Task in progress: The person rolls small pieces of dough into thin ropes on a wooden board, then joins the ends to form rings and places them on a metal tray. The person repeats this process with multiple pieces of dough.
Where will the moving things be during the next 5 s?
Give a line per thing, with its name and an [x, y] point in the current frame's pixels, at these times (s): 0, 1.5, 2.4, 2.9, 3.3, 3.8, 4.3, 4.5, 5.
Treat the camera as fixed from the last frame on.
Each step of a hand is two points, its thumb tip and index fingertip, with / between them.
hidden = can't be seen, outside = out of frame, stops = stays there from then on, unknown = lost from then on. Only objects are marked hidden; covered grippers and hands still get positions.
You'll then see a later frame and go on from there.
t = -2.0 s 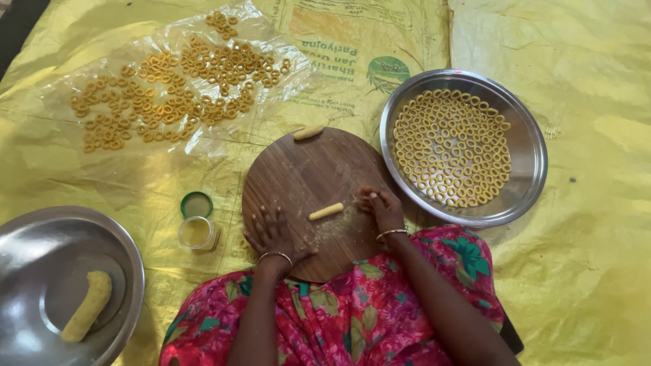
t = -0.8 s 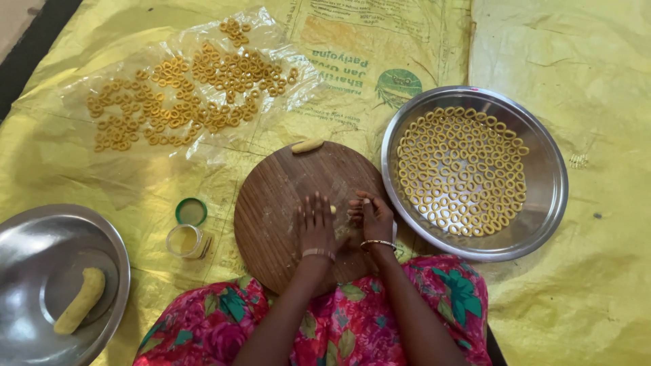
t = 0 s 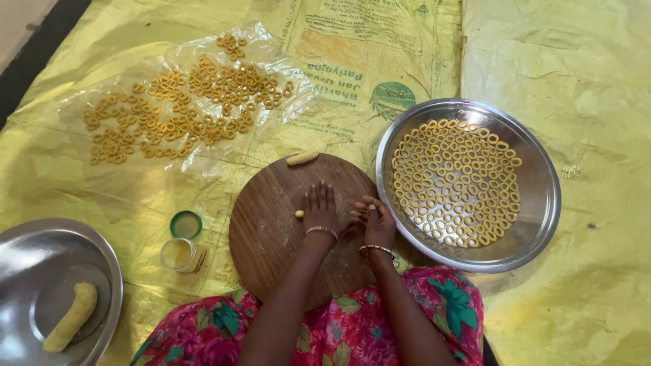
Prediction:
long yellow dough rope: [313, 213] [318, 210] [320, 216] [316, 216] [309, 238] [311, 215] [305, 221] [309, 214] [304, 225]
left hand: [354, 222]/[328, 183] [351, 210]/[331, 176] [344, 232]/[319, 193] [334, 229]/[305, 192] [323, 274]/[298, 234] [326, 221]/[298, 187] [314, 238]/[291, 200] [319, 221]/[295, 186] [327, 263]/[305, 220]

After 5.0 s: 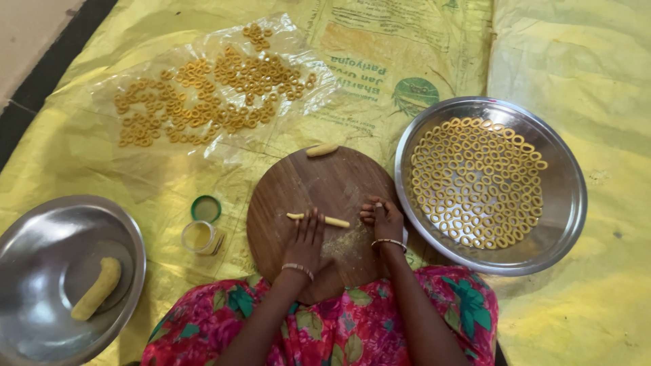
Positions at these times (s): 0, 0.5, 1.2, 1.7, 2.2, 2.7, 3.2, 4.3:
long yellow dough rope: [319, 219] [319, 226] [324, 219] [327, 202] [326, 221] [329, 212] [336, 204] [327, 228]
left hand: [340, 258]/[320, 214] [342, 273]/[323, 231] [363, 263]/[347, 216] [373, 214]/[358, 179] [365, 270]/[349, 229] [373, 251]/[369, 213] [369, 212]/[348, 174] [338, 265]/[318, 222]
right hand: [378, 202]/[370, 198] [378, 203]/[370, 198] [393, 197]/[385, 191] stops

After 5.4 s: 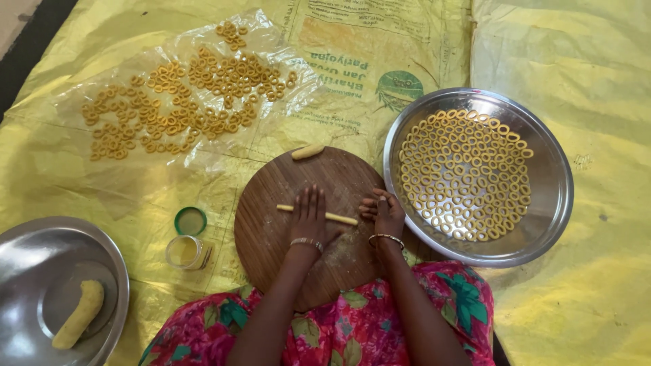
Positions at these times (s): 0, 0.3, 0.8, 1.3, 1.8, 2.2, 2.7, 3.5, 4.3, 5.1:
long yellow dough rope: [319, 215] [321, 219] [316, 232] [324, 217] [360, 199] [360, 208] [327, 230] [334, 219] stops
short yellow dough strip: hidden hidden hidden hidden [309, 156] [320, 166] stops
left hand: [346, 230]/[320, 189] [344, 241]/[323, 201] [314, 238]/[312, 225] [320, 221]/[315, 216] [325, 171]/[330, 157] [312, 201]/[305, 176] [280, 242]/[273, 222] [276, 235]/[272, 219] [270, 230]/[270, 218] [273, 230]/[271, 216]
right hand: [383, 197]/[375, 193] [373, 196]/[367, 191] [326, 238]/[324, 225] [330, 224]/[330, 213] [362, 197]/[358, 192] [364, 200]/[357, 193] [333, 246]/[327, 223] [313, 246]/[314, 217] [315, 250]/[314, 221] [315, 242]/[317, 213]

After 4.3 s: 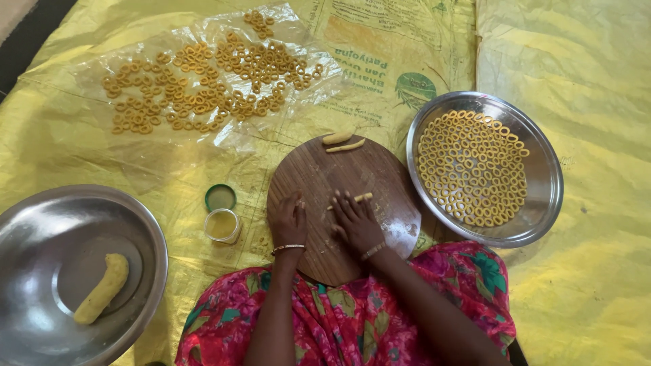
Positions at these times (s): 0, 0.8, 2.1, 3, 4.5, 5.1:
long yellow dough rope: [353, 200] [350, 198] [354, 201] [346, 184] [350, 192] [353, 189]
right hand: [334, 226]/[334, 199] [336, 218]/[339, 190] [359, 225]/[355, 204] [336, 193]/[342, 166] [344, 202]/[353, 177] [348, 195]/[357, 169]

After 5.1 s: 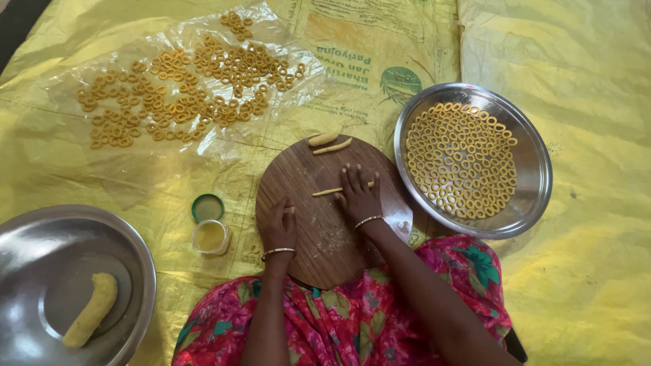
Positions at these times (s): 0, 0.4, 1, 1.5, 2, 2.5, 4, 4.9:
long yellow dough rope: [341, 189] [344, 194] [345, 191] [347, 193] [349, 194] [350, 202] [357, 207] [327, 212]
left hand: [294, 208]/[289, 196] [294, 210]/[289, 198] [292, 209]/[287, 196] [293, 210]/[288, 197] [294, 209]/[289, 198] [294, 210]/[288, 198] [326, 218]/[323, 208] [291, 214]/[286, 203]
right hand: [336, 195]/[343, 169] [341, 208]/[347, 182] [341, 197]/[349, 170] [346, 202]/[355, 174] [350, 208]/[360, 180] [354, 222]/[365, 193] [385, 207]/[384, 199] [336, 229]/[337, 199]

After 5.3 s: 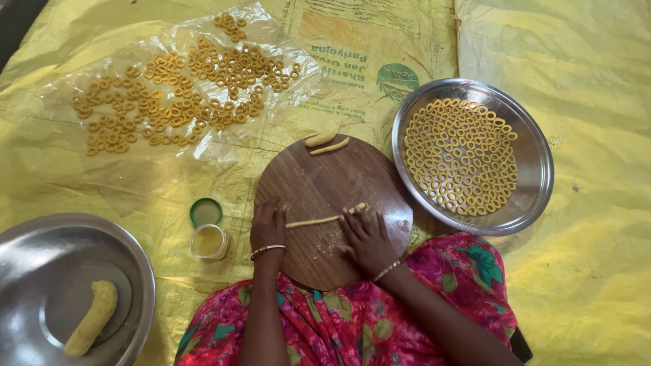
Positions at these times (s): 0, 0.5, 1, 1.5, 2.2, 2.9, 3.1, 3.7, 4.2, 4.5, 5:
long yellow dough rope: [325, 220] [325, 213] [322, 211] [323, 207] [324, 207] [318, 206] [318, 206] [326, 202] [340, 193] [327, 203] [326, 204]
left hand: [284, 208]/[279, 199] [282, 208]/[277, 198] [283, 209]/[278, 200] [284, 210]/[279, 201] [287, 209]/[282, 201] [274, 209]/[270, 201] [267, 209]/[263, 201] [266, 208]/[264, 201] [306, 220]/[311, 217] [320, 218]/[326, 219] [320, 208]/[317, 203]
right hand: [340, 245]/[340, 214] [341, 240]/[345, 209] [340, 238]/[346, 204] [340, 225]/[348, 193] [353, 236]/[360, 206] [366, 178]/[363, 172] [350, 181]/[347, 173] [284, 202]/[286, 196] [356, 204]/[357, 196] [342, 238]/[340, 232] [339, 210]/[337, 205]

